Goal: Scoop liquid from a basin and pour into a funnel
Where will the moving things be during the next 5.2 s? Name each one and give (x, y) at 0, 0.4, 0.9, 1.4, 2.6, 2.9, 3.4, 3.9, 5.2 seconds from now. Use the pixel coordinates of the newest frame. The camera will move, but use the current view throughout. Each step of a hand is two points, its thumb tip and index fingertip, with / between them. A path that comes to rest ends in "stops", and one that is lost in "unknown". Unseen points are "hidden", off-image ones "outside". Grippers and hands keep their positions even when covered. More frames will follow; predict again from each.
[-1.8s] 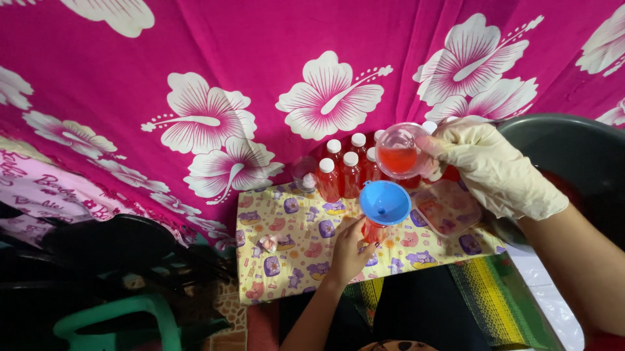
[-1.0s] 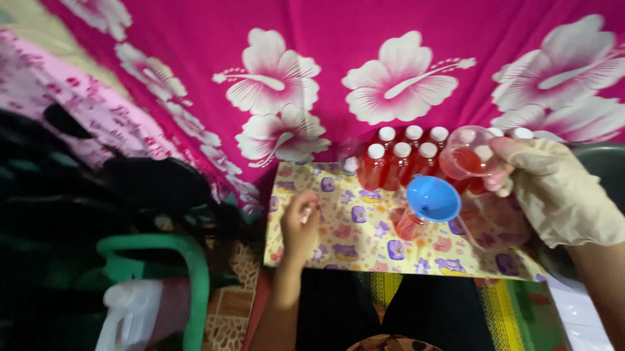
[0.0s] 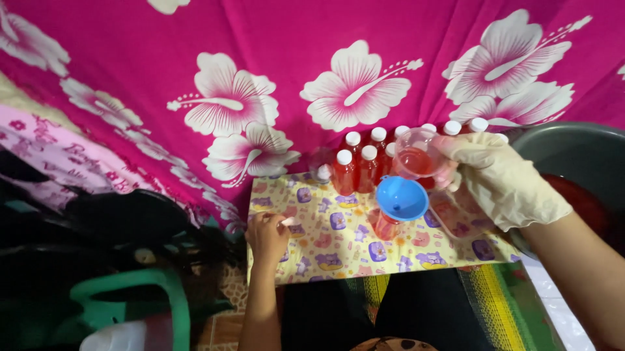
clear plastic measuring cup: (418, 155) (419, 156) (424, 160) (424, 160) (423, 161) (424, 161) (424, 160) (426, 160) (434, 159)
crumpled white tissue: (289, 222) (337, 186) (389, 173) (391, 175) hidden hidden (423, 192) (425, 202) (415, 202)
left hand: (283, 228)/(285, 220) (331, 193)/(331, 182) (374, 174)/(378, 164) (376, 175)/(384, 168) (395, 174)/(394, 174) (400, 175)/(397, 171) (411, 178)/(409, 163) (427, 197)/(425, 164) (413, 200)/(421, 209)
right hand: (436, 140)/(438, 169) (440, 142)/(439, 172) (444, 146)/(444, 176) (443, 153)/(447, 175) (442, 152)/(448, 174) (442, 152)/(448, 174) (443, 151)/(449, 174) (447, 151)/(452, 176) (455, 149)/(460, 173)

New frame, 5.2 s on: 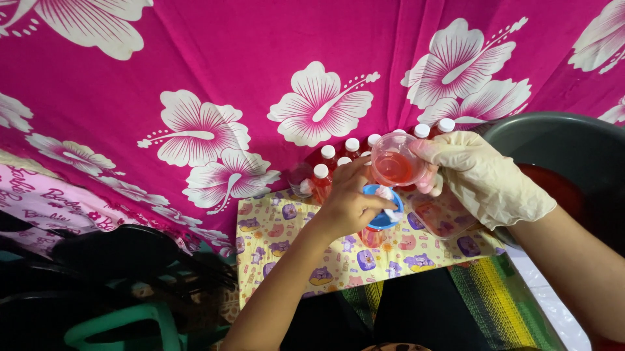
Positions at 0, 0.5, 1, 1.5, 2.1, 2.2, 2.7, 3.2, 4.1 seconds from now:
crumpled white tissue: (388, 202) (358, 204) (345, 213) (338, 207) (321, 194) (307, 197) (247, 240) (273, 240) (273, 240)
uncapped clear plastic bottle: (371, 238) (371, 238) (371, 238) (371, 238) (371, 238) (371, 238) (371, 238) (371, 238) (372, 225)
left hand: (388, 200)/(396, 208) (349, 206)/(363, 204) (342, 220)/(341, 209) (337, 206)/(336, 199) (318, 198)/(317, 194) (302, 204)/(301, 197) (249, 242)/(247, 236) (264, 236)/(258, 225) (369, 232)/(347, 199)

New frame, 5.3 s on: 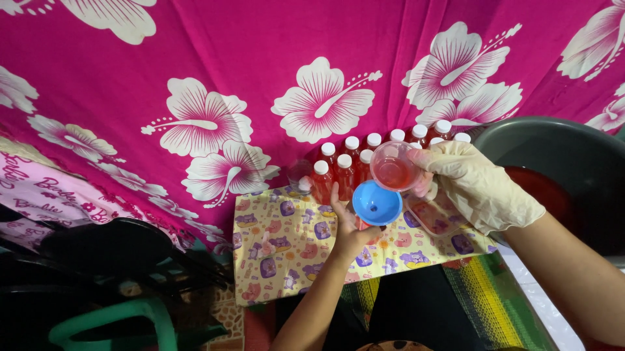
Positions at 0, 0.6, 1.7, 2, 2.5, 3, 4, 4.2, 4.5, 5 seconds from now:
clear plastic measuring cup: (395, 167) (395, 168) (395, 153) (395, 150) (392, 157) (371, 160) (359, 175) (359, 187) (376, 201) (356, 197)
uncapped clear plastic bottle: (369, 231) (369, 232) (371, 232) (371, 231) (368, 240) (358, 243) (349, 256) stops
left hand: (379, 230)/(332, 186) (375, 237)/(336, 193) (378, 244)/(364, 218) (378, 244)/(365, 217) (373, 246)/(362, 223) (366, 251)/(356, 227) (356, 260)/(347, 239) (361, 261)/(352, 247) (367, 266)/(360, 245) (358, 261)/(347, 239)
right hand: (411, 156)/(422, 180) (405, 156)/(414, 179) (401, 144)/(412, 167) (402, 141)/(412, 165) (410, 145)/(411, 175) (385, 149)/(394, 175) (375, 167)/(380, 193) (374, 179)/(379, 204) (390, 189)/(397, 216) (372, 187)/(379, 212)

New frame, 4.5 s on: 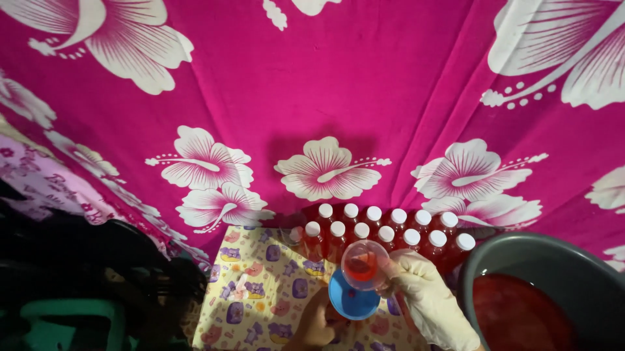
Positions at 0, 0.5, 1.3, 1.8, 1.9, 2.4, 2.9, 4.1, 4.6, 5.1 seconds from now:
clear plastic measuring cup: (364, 264) (344, 256) (349, 223) (356, 223) (356, 224) (353, 229) (354, 228) (357, 231) stops
uncapped clear plastic bottle: (330, 308) (328, 306) (332, 279) (335, 279) (337, 279) (340, 277) stops
left hand: (344, 319)/(343, 294) (336, 311)/(331, 284) (335, 293)/(332, 262) (337, 294)/(335, 261) (338, 294)/(335, 261) (341, 289)/(340, 261) (341, 289)/(339, 260) (343, 292)/(339, 259) (344, 289)/(338, 255) (347, 290)/(339, 261)
right hand: (381, 257)/(381, 287) (362, 251)/(363, 279) (361, 217)/(364, 245) (365, 215)/(370, 243) (367, 216)/(371, 243) (369, 224)/(364, 252) (372, 225)/(373, 250) (356, 231)/(363, 252) (359, 230)/(365, 252) (357, 233)/(366, 257)

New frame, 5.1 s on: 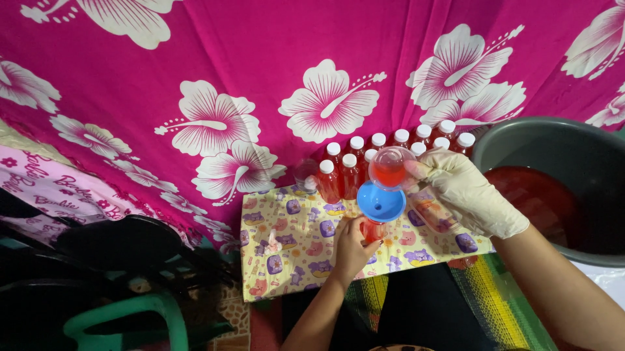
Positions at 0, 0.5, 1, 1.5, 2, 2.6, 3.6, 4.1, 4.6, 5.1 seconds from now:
right hand: (389, 169)/(404, 189) (393, 168)/(410, 190) (405, 165)/(407, 186) (398, 167)/(409, 189) (400, 165)/(410, 185) (399, 172)/(404, 194) (400, 174)/(413, 196) (399, 171)/(417, 193) (398, 173)/(422, 197) (393, 179)/(408, 195)

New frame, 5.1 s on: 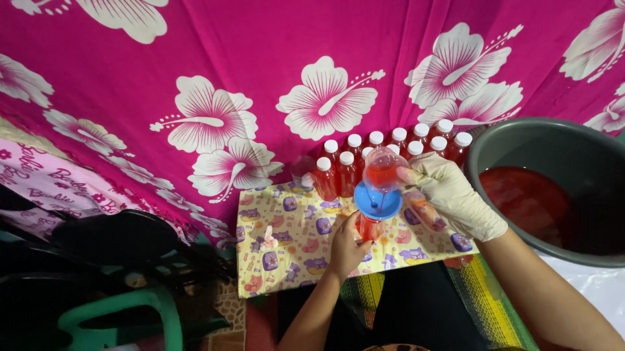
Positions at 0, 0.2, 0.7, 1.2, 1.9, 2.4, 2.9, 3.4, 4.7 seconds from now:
clear plastic measuring cup: (385, 171) (382, 169) (389, 165) (389, 165) (390, 161) (393, 161) (387, 163) (385, 164) (390, 165)

